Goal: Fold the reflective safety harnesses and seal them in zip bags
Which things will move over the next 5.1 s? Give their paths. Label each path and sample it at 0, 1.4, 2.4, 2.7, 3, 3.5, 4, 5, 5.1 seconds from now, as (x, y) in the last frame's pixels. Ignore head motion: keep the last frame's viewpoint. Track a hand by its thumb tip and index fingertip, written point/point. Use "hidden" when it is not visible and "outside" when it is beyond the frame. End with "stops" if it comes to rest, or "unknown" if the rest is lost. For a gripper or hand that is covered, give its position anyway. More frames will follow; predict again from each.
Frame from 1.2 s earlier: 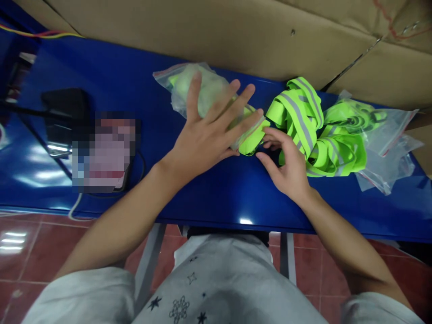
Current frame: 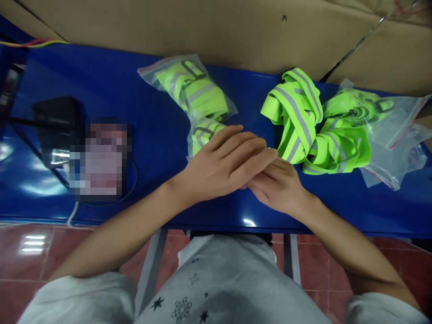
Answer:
rolled neon reflective harness: (211, 140) (232, 178) (235, 182) (235, 186) (236, 193) (237, 199) (236, 200) (235, 193) (231, 184)
clear zip bag: (208, 142) (233, 167) (235, 173) (235, 176) (235, 184) (236, 190) (236, 191) (235, 186) (231, 176)
left hand: (255, 175)/(281, 158) (236, 123)/(238, 136) (240, 132)/(250, 141) (245, 136)/(253, 144) (248, 145)/(257, 149) (252, 152)/(258, 151) (246, 146)/(247, 163) (250, 151)/(247, 155) (243, 140)/(242, 146)
right hand: (245, 178)/(238, 181) (277, 144)/(276, 133) (267, 153)/(268, 154) (263, 158)/(269, 160) (261, 162)/(266, 163) (259, 165)/(263, 167) (255, 163)/(257, 162) (260, 168)/(258, 164) (265, 161)/(262, 158)

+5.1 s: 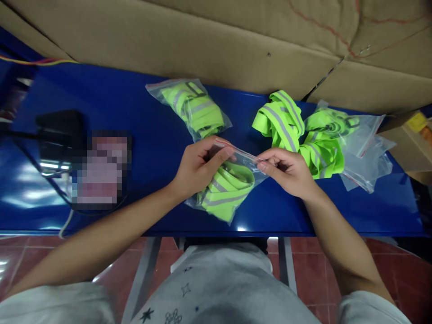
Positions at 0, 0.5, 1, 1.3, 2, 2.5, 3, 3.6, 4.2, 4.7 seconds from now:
rolled neon reflective harness: (226, 190) (225, 180) (195, 118) (200, 82) (217, 84) stops
clear zip bag: (227, 183) (226, 173) (198, 102) (196, 69) (212, 78) stops
neon reflective harness with black buckle: (280, 121) (280, 121) (280, 121) (280, 121) (277, 127) (290, 163) (330, 145) (279, 127) (269, 132) (272, 136)
left hand: (236, 150)/(236, 155) (223, 131)/(236, 133) outside/(151, 34) (142, 17)/(156, 4) (248, 175)/(259, 173) (252, 168)/(242, 133) (246, 167)/(250, 145) (247, 171)/(254, 163) (228, 154)/(241, 152) (247, 172)/(253, 155)
right hand: (256, 168)/(254, 165) (265, 157)/(270, 165) (272, 145)/(262, 151) (265, 154)/(258, 154) (274, 145)/(291, 120) unknown

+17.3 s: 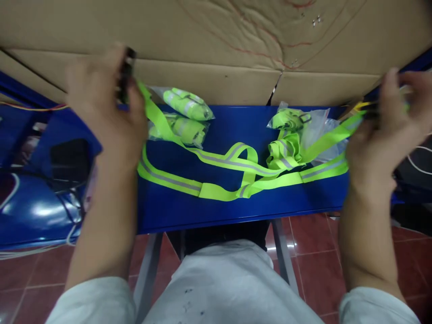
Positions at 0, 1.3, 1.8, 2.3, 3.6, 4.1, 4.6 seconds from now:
neon reflective harness with black buckle: (240, 171) (234, 172) (229, 158) (269, 94) (244, 154) (235, 171) (231, 159)
left hand: (130, 85)/(119, 48) (228, 151)/(236, 140) (219, 142)/(236, 114) unknown
right hand: (365, 117)/(389, 68) (248, 145)/(238, 118) (235, 156)/(233, 125) (281, 40)/(252, 66) unknown

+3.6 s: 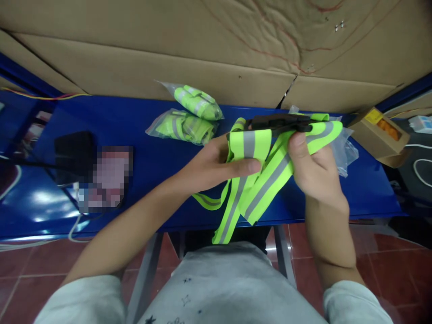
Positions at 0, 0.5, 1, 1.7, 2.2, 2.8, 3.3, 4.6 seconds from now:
neon reflective harness with black buckle: (263, 162) (248, 177) (247, 166) (258, 177) (246, 179) (262, 148) (243, 179) (253, 181)
left hand: (259, 166)/(262, 134) (261, 160)/(259, 150) (261, 177)/(262, 167) (265, 193)/(267, 186) (261, 188)/(259, 186) (266, 194)/(270, 200) (253, 187)/(254, 196) (251, 216)/(256, 212)

